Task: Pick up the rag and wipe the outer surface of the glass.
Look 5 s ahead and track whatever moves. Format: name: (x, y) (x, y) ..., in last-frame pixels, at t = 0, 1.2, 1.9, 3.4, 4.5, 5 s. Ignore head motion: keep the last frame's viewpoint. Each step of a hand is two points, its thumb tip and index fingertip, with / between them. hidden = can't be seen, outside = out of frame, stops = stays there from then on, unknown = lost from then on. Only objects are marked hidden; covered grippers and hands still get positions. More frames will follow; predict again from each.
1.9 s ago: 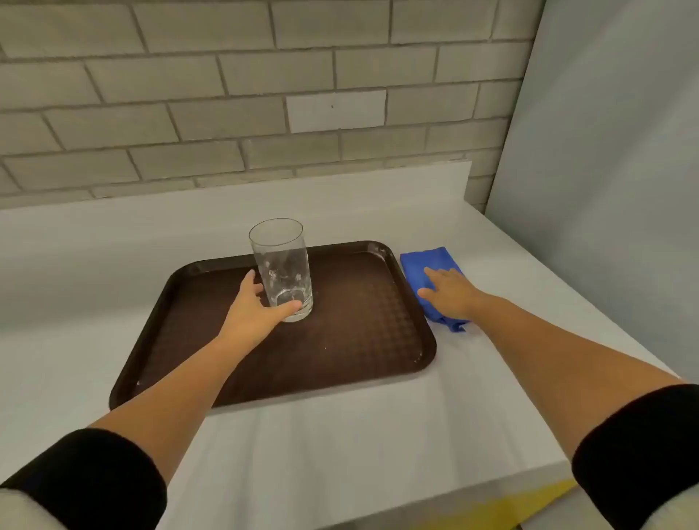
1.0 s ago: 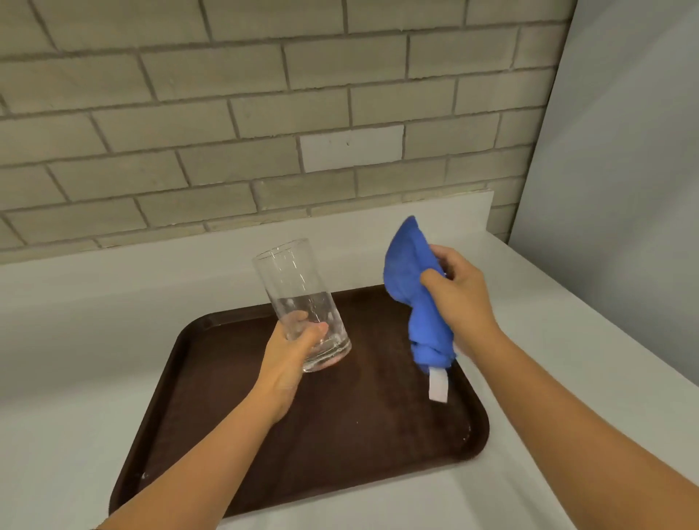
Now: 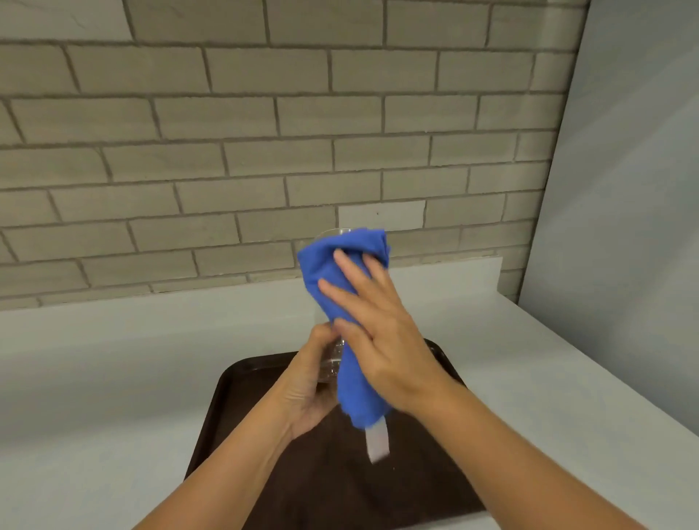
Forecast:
clear drinking glass: (333, 311) (322, 273) (302, 277) (287, 288) (309, 270) (345, 275)
blue rag with white tag: (352, 319) (343, 331) (312, 326) (306, 285) (337, 335) (357, 348)
left hand: (347, 324)/(371, 328) (348, 289)/(316, 263) (307, 287)/(336, 295) (297, 275)/(329, 273) (309, 283)/(334, 273) (348, 281)/(313, 245)
right hand: (336, 314)/(318, 266) (341, 299)/(345, 262) (297, 303)/(305, 252) (283, 266)/(279, 212) (348, 272)/(311, 278) (375, 292)/(362, 273)

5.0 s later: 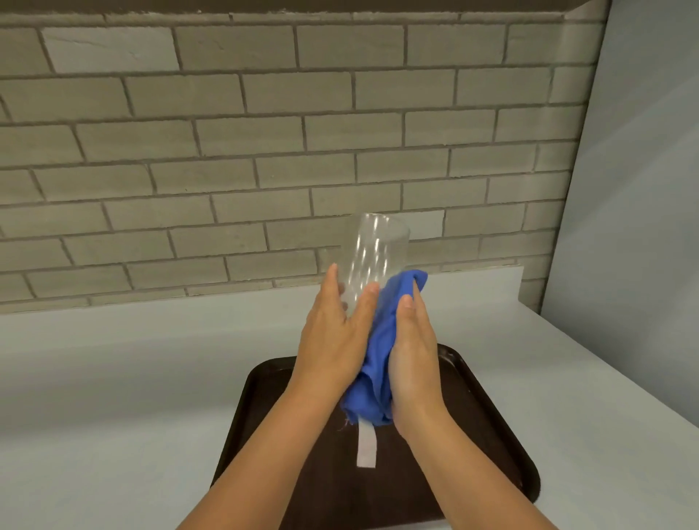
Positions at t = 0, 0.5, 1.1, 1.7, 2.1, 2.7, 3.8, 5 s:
clear drinking glass: (369, 279) (333, 296) (318, 297) (339, 271) (313, 268) (303, 281) (324, 274) (325, 289)
blue rag with white tag: (380, 344) (361, 266) (343, 286) (359, 353) (331, 366) (331, 314) (347, 357) (408, 344)
left hand: (372, 284)/(340, 251) (337, 290)/(368, 288) (315, 288)/(352, 285) (346, 259)/(331, 248) (342, 266)/(286, 255) (299, 272)/(332, 275) (339, 280)/(326, 259) (338, 289)/(307, 277)
right hand: (397, 293)/(385, 277) (343, 234)/(351, 184) (320, 259)/(318, 207) (370, 294)/(341, 296) (336, 318)/(350, 272) (328, 253)/(342, 219) (359, 295)/(342, 277) (422, 298)/(401, 303)

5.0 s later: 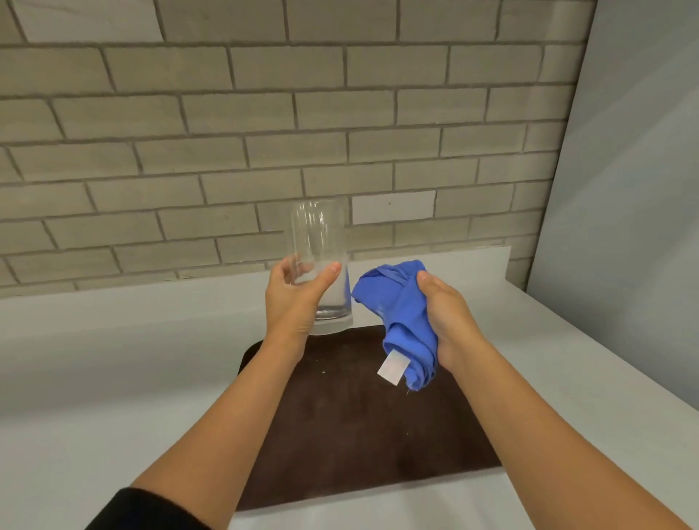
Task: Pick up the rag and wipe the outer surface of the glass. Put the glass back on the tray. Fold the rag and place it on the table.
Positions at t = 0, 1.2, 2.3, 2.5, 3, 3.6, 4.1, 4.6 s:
clear drinking glass: (321, 266) (363, 350) stops
blue rag with white tag: (403, 317) (481, 349) (459, 306) (457, 286) (528, 311) (530, 384) (511, 382) (516, 378)
left hand: (335, 264)/(303, 254) (386, 363)/(349, 332) (461, 258)/(464, 259) (461, 244)/(465, 243) (510, 265)/(518, 261) (487, 331)/(480, 337) (470, 326)/(461, 335) (476, 338)/(475, 337)
right hand: (416, 272)/(397, 277) (502, 309)/(477, 313) (462, 296)/(455, 267) (502, 262)/(516, 241) (543, 256)/(541, 252) (512, 332)/(508, 331) (500, 327)/(501, 326) (515, 378)/(516, 364)

